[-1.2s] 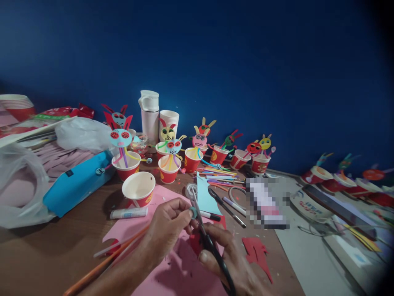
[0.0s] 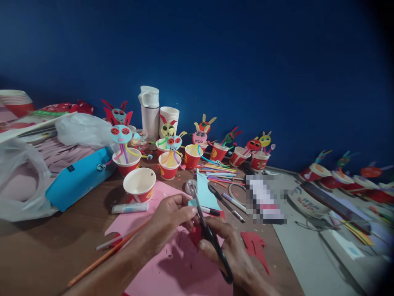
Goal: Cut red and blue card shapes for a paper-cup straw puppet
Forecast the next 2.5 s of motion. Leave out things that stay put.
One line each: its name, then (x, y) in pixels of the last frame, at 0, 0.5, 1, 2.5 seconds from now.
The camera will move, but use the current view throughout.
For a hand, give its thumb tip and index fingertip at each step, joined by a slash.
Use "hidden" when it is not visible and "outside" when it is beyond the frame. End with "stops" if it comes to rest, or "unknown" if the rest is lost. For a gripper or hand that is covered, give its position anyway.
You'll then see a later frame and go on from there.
left hand: (197, 208)/(195, 209) (195, 207)/(193, 210) (192, 211)/(192, 212) (189, 214)/(190, 218)
right hand: (200, 243)/(194, 228) (197, 245)/(192, 233) (196, 249)/(194, 236) (196, 250)/(193, 237)

